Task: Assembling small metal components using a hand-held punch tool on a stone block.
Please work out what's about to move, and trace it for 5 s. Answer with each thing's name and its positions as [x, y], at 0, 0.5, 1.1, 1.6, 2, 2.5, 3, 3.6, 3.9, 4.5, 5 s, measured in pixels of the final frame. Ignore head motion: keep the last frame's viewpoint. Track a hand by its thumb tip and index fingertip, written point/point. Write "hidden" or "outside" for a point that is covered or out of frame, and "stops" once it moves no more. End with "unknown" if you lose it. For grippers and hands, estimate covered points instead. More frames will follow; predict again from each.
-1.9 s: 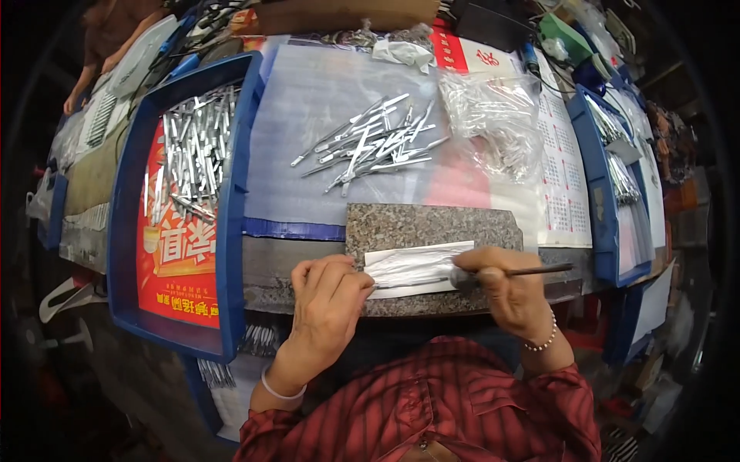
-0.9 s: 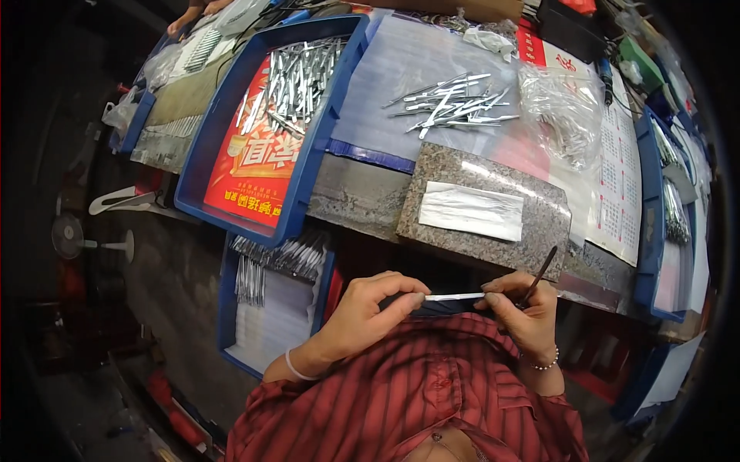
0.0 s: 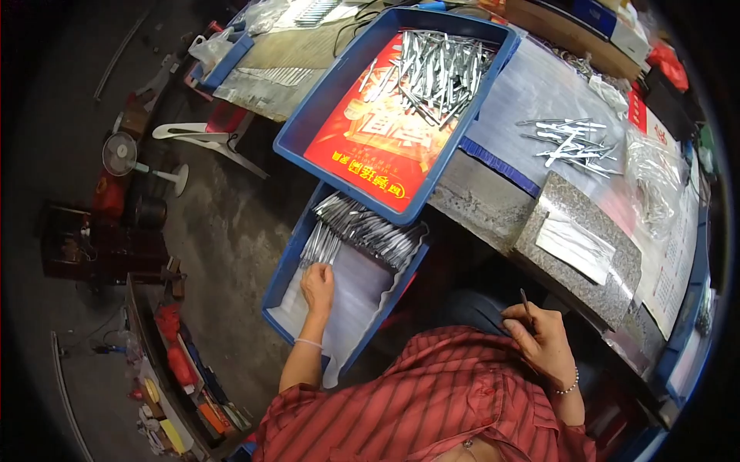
dark hand-held punch tool: [527, 307] [502, 318] [526, 334] [592, 319] [640, 320] [657, 204] [646, 187] [613, 343] [629, 321] [599, 346] [584, 362]
slim silver metal component: hidden hidden [531, 116] [569, 210] [601, 315] [564, 310] [546, 306] [603, 319] [581, 322] [585, 320] [582, 313]
small white plastic insert: hidden hidden hidden hidden hidden hidden hidden hidden [607, 311] [596, 313] [584, 307]
left hand: [326, 267]/[325, 269] [353, 268]/[352, 266] [526, 115]/[519, 108] [569, 203]/[567, 197] [583, 315]/[596, 305] [554, 295]/[561, 291] [541, 290]/[546, 285] [585, 313]/[595, 307] [581, 317]/[584, 314] [586, 289]/[594, 288] [583, 286]/[590, 285]
right hand: [508, 325]/[510, 317] [500, 339]/[498, 330] [523, 354]/[519, 345] [581, 326]/[582, 307] [609, 321]/[609, 321] [650, 224]/[651, 225] [650, 212]/[652, 215] [610, 338]/[621, 326] [598, 323]/[606, 310] [583, 342]/[607, 304] [577, 343]/[594, 314]

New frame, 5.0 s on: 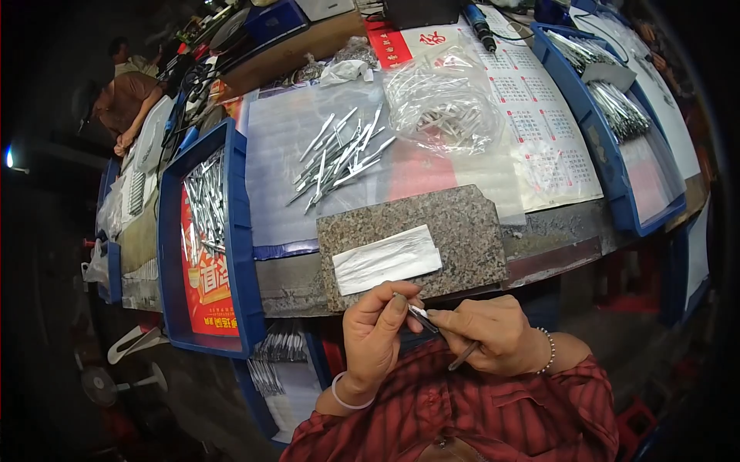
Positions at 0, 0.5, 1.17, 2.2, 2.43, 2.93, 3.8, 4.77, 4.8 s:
dark hand-held punch tool: [465, 355] [457, 374] [483, 303] [390, 276] [384, 284] [452, 287] [462, 276] [396, 334] [394, 338]
slim silver metal component: [422, 320] [413, 320] [394, 266] [361, 278] [371, 275] [383, 268] [392, 320] [275, 384] [275, 383]
left hand: [398, 301]/[414, 287] [406, 316]/[414, 305] [369, 282]/[365, 275] [352, 288]/[347, 276] [351, 289]/[347, 279] [349, 290]/[348, 281] [357, 333]/[352, 330] [282, 391]/[282, 389] [276, 392]/[276, 391]
right hand: [450, 339]/[432, 314] [446, 346]/[430, 325] [436, 298]/[424, 268] [352, 289]/[361, 273] [356, 293]/[358, 267] [412, 281]/[405, 264] [429, 309]/[424, 302] [388, 355]/[384, 341] [387, 356]/[384, 343]

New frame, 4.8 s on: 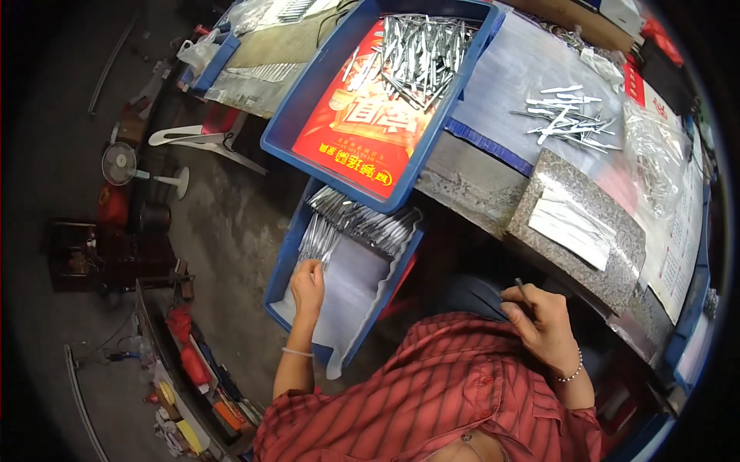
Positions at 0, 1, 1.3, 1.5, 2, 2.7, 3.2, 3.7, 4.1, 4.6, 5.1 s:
dark hand-held punch tool: [525, 297] [533, 326] [551, 318] [574, 315] [624, 314] [637, 157] [632, 157] [627, 303] [600, 351] [569, 348] [568, 347]
slim silver metal component: hidden [559, 86] [538, 85] [560, 111] [598, 288] [572, 311] [560, 307] [580, 297] [581, 297] [571, 294] [569, 289]
left hand: [318, 265]/[317, 264] [547, 90]/[546, 83] [527, 91]/[516, 86] [550, 116]/[543, 118] [587, 287]/[594, 269] [566, 299]/[579, 294] [555, 292]/[567, 287] [575, 271]/[583, 273] [573, 266]/[582, 267] [567, 268]/[573, 270] [550, 283]/[565, 276]
right hand: [506, 309]/[511, 295] [522, 339]/[525, 332] [542, 333]/[542, 328] [566, 317]/[564, 305] [599, 304]/[604, 291] [644, 183]/[645, 181] [646, 186]/[649, 178] [596, 307]/[599, 298] [587, 325]/[599, 304] [567, 332]/[578, 308] [585, 318]/[588, 299]

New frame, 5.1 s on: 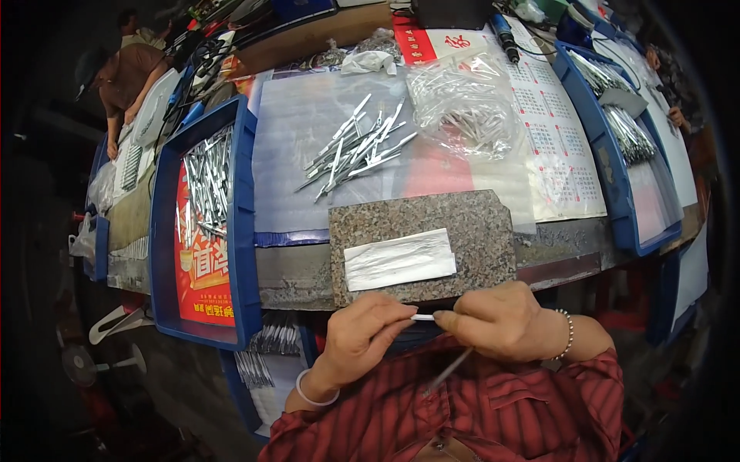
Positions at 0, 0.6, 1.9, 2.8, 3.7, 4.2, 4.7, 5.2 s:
dark hand-held punch tool: [452, 367] [472, 291] [404, 276] [517, 265] [457, 317] [389, 337] [386, 344] [383, 362]
slim silver metal component: [423, 318] [405, 267] [383, 273] [388, 282] [386, 351] [281, 375] [246, 365] hidden
left hand: [405, 321]/[411, 309] [373, 285]/[374, 274] [361, 287]/[357, 276] [348, 297]/[344, 291] [359, 365]/[356, 357] [279, 381]/[280, 378] [254, 373]/[249, 372] [323, 240]/[323, 228]
right hand: [459, 329]/[446, 317] [465, 330]/[448, 265] [372, 286]/[381, 252] [503, 251]/[473, 252] [420, 339]/[413, 332] [377, 359]/[376, 347] [384, 361]/[386, 352] [393, 376]/[395, 364]

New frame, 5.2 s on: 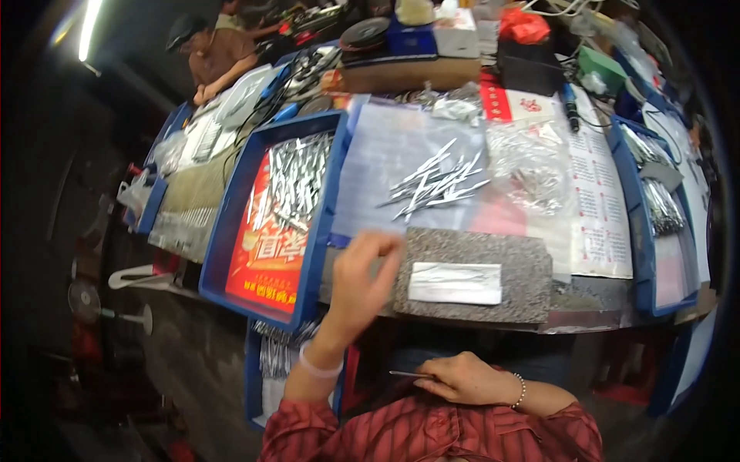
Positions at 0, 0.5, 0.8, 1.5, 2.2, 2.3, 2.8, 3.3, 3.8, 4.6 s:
dark hand-held punch tool: [414, 374] [464, 355] [503, 334] [514, 176] [523, 175] [536, 196] [509, 363] [492, 382] [481, 387] [545, 328]
slim silver metal component: hidden [414, 162] [422, 193] [450, 335] [445, 346] [443, 343] [463, 339] [455, 336] [452, 333] [454, 293]
left hand: [393, 253]/[396, 243] [407, 167]/[395, 164] [432, 227]/[428, 221] [435, 344]/[435, 334] [433, 345]/[441, 335] [430, 338]/[437, 330] [442, 319]/[460, 313] [440, 324]/[456, 316] [441, 325]/[453, 320] [425, 301]/[427, 294]
right hand: [420, 388]/[423, 379] [464, 372]/[462, 363] [493, 343]/[487, 326] [523, 198]/[526, 195] [550, 200]/[550, 199] [546, 224]/[547, 217] [490, 357]/[482, 336] [477, 359]/[471, 340] [474, 357]/[468, 340] [488, 323]/[494, 297]

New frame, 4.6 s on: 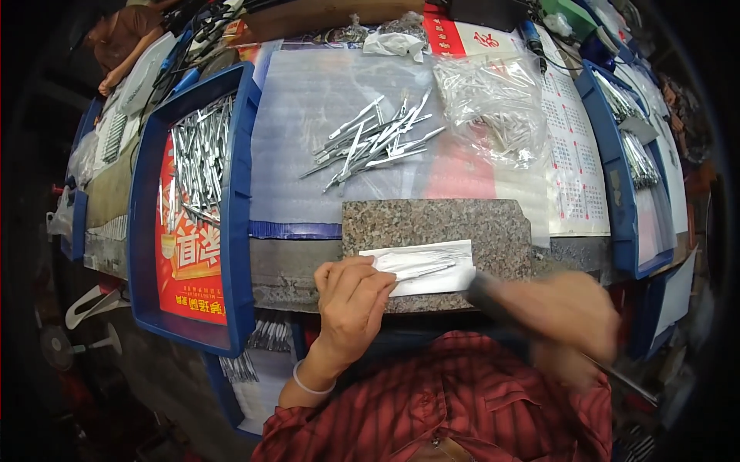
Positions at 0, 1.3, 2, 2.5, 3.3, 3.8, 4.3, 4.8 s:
dark hand-held punch tool: [549, 333] [474, 298] [521, 302] [541, 273] [469, 312] [408, 341] [398, 354] [482, 301]
slim silver metal component: [423, 273] [400, 278] [411, 276] [409, 277] [397, 340] [314, 356] [230, 359] hidden
left hand: [389, 285]/[390, 280] [372, 289]/[373, 280] [368, 287]/[369, 280] [363, 294]/[364, 288] [364, 352]/[367, 343] [300, 374]/[300, 370] [233, 367]/[230, 365] [310, 335]/[310, 326]
right hand: [479, 328]/[482, 291] [420, 299]/[421, 271] [458, 286]/[461, 272] [520, 280]/[497, 268] [435, 333]/[425, 325] [393, 361]/[387, 348] [390, 365]/[384, 355] [452, 313]/[447, 303]

